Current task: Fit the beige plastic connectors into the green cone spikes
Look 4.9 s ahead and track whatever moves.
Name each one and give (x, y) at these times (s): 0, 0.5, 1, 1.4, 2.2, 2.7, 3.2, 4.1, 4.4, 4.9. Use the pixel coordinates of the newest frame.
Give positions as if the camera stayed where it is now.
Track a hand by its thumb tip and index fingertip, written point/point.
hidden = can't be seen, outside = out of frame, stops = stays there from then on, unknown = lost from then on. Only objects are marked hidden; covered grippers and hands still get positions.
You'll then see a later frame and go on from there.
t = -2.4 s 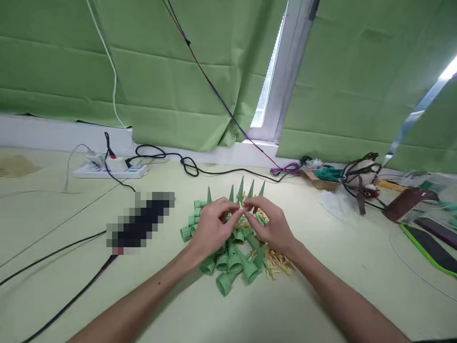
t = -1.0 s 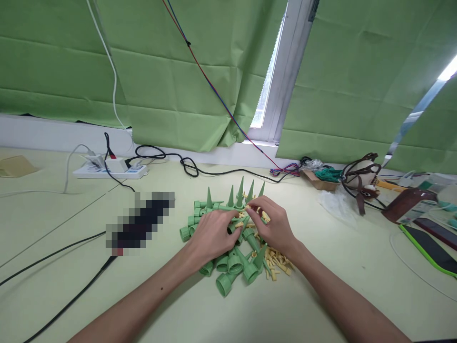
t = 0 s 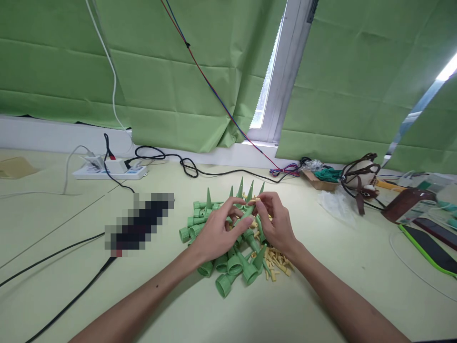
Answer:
green cone spike: (243, 216) (244, 217) (245, 216) (243, 218) (237, 211) (236, 203) (231, 203) (227, 201) (227, 200) (229, 203)
beige plastic connector pin: (253, 200) (255, 203) (253, 203) (254, 203) (253, 204) (251, 206) (250, 208) (245, 211) (247, 207) (245, 206)
left hand: (253, 217)/(248, 206) (250, 212)/(250, 217) (250, 213)/(251, 218) (251, 214)/(252, 217) (243, 204)/(248, 204) (242, 202)/(245, 208) (243, 203)/(243, 209) (239, 202)/(236, 209) (241, 203)/(240, 206) (246, 208)/(244, 207)
right hand: (257, 203)/(257, 202) (260, 208)/(257, 202) (258, 209)/(255, 204) (259, 208)/(256, 202) (259, 208)/(257, 203) (256, 207)/(254, 205) (254, 208)/(252, 207) (251, 211)/(248, 211) (253, 208)/(252, 206) (254, 207)/(252, 205)

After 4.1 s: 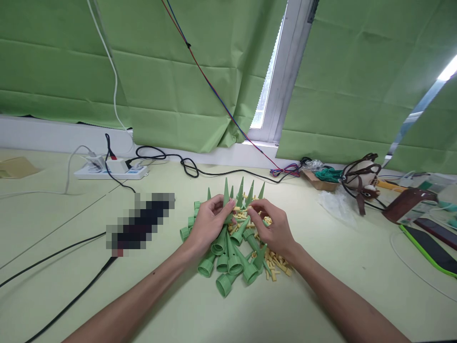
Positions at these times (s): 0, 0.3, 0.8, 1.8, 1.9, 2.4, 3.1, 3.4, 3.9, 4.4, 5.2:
green cone spike: (227, 201) (227, 200) (230, 203) (230, 204) (230, 204) (231, 206) (231, 211) stops
left hand: (239, 202)/(236, 208) (242, 202)/(241, 206) (247, 207)/(245, 207) (243, 208)/(242, 208) (242, 209)/(242, 209) (243, 211)/(242, 213) (245, 217)/(242, 214) (246, 218)/(243, 215) (247, 220)/(246, 217) (247, 215)/(245, 216) (245, 211)/(243, 217)
right hand: (251, 211)/(248, 210) (254, 208)/(252, 206) (254, 207)/(252, 205) (250, 208)/(247, 209) (250, 208)/(247, 208) (248, 210)/(244, 210) (247, 212)/(244, 217) (248, 212)/(246, 221) (248, 210)/(255, 228) (247, 213)/(245, 220) (247, 214)/(247, 224)

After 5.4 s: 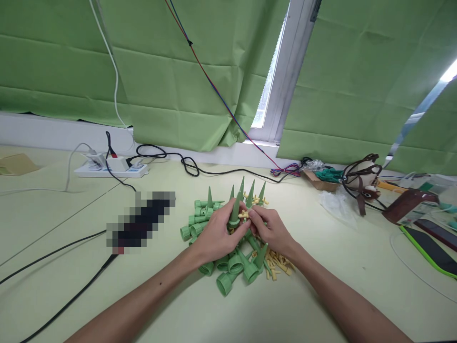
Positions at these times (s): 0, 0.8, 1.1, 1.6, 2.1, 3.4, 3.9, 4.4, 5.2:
left hand: (250, 221)/(247, 216) (249, 215)/(247, 215) (246, 210)/(243, 214) (244, 208)/(241, 214) (246, 210)/(242, 216) (249, 214)/(247, 216) (245, 208)/(242, 215) (246, 208)/(243, 216) (245, 212)/(248, 211)
right hand: (249, 211)/(255, 229) (251, 208)/(255, 231) (248, 212)/(244, 214) (246, 218)/(241, 218) (245, 217)/(242, 219) (251, 210)/(254, 227) (248, 215)/(244, 212) (249, 212)/(245, 215) (253, 209)/(254, 218)

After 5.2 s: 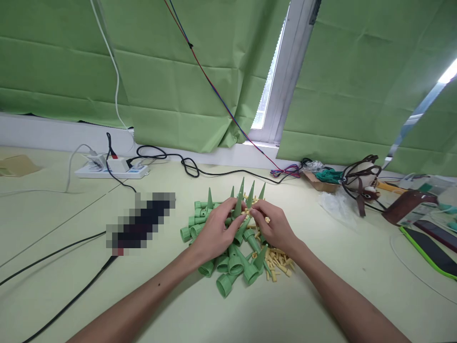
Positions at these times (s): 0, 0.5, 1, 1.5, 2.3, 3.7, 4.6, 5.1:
green cone spike: (237, 210) (240, 218) (241, 221) (242, 222) (242, 226) stops
left hand: (245, 213)/(248, 212) (242, 218)/(252, 215) (242, 220)/(252, 217) (239, 220)/(252, 217) stops

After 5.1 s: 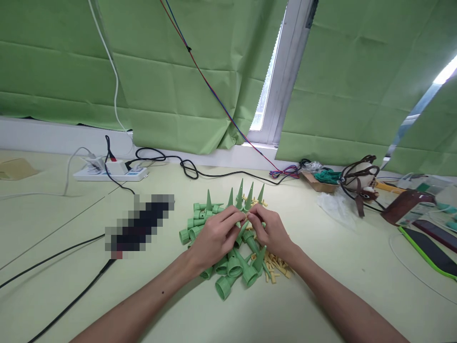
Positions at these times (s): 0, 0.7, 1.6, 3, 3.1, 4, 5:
green cone spike: (241, 230) (241, 229) (240, 229) (241, 229) (241, 227) (232, 210) (229, 210)
beige plastic connector pin: (246, 216) (246, 217) (246, 217) (246, 215) (245, 215) (238, 222) (240, 222)
left hand: (238, 224)/(250, 221) (238, 225)/(249, 223) (238, 227)/(248, 227) (240, 222)/(249, 217) (241, 220)/(248, 214) (233, 207)/(238, 221) (233, 201)/(238, 209)
right hand: (250, 214)/(250, 223) (250, 215)/(249, 224) (249, 215)/(255, 228) (249, 210)/(255, 226) (249, 209)/(255, 226) (241, 223)/(239, 214) (246, 222)/(235, 219)

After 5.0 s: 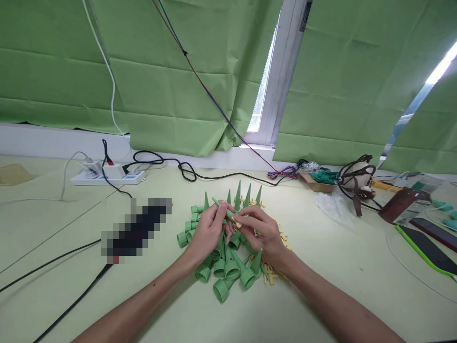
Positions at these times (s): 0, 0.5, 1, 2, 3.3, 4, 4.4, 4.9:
green cone spike: (227, 212) (228, 212) (227, 210) (230, 213) (240, 218) (246, 219) (243, 209) (228, 175)
beige plastic connector pin: (238, 224) (238, 223) (239, 224) (240, 223) hidden hidden (239, 207) hidden
left hand: (230, 204)/(236, 212) (230, 203)/(235, 212) (239, 208)/(235, 217) (231, 203)/(236, 209) (241, 222)/(247, 215) (244, 227)/(252, 214) (237, 223)/(240, 209) (239, 234)/(247, 234)
right hand: (243, 224)/(232, 221) (242, 224)/(232, 221) (245, 222)/(236, 222) (244, 222)/(235, 221) (244, 223)/(240, 217) (247, 222)/(243, 223) (243, 210)/(243, 216) (227, 165)/(233, 173)

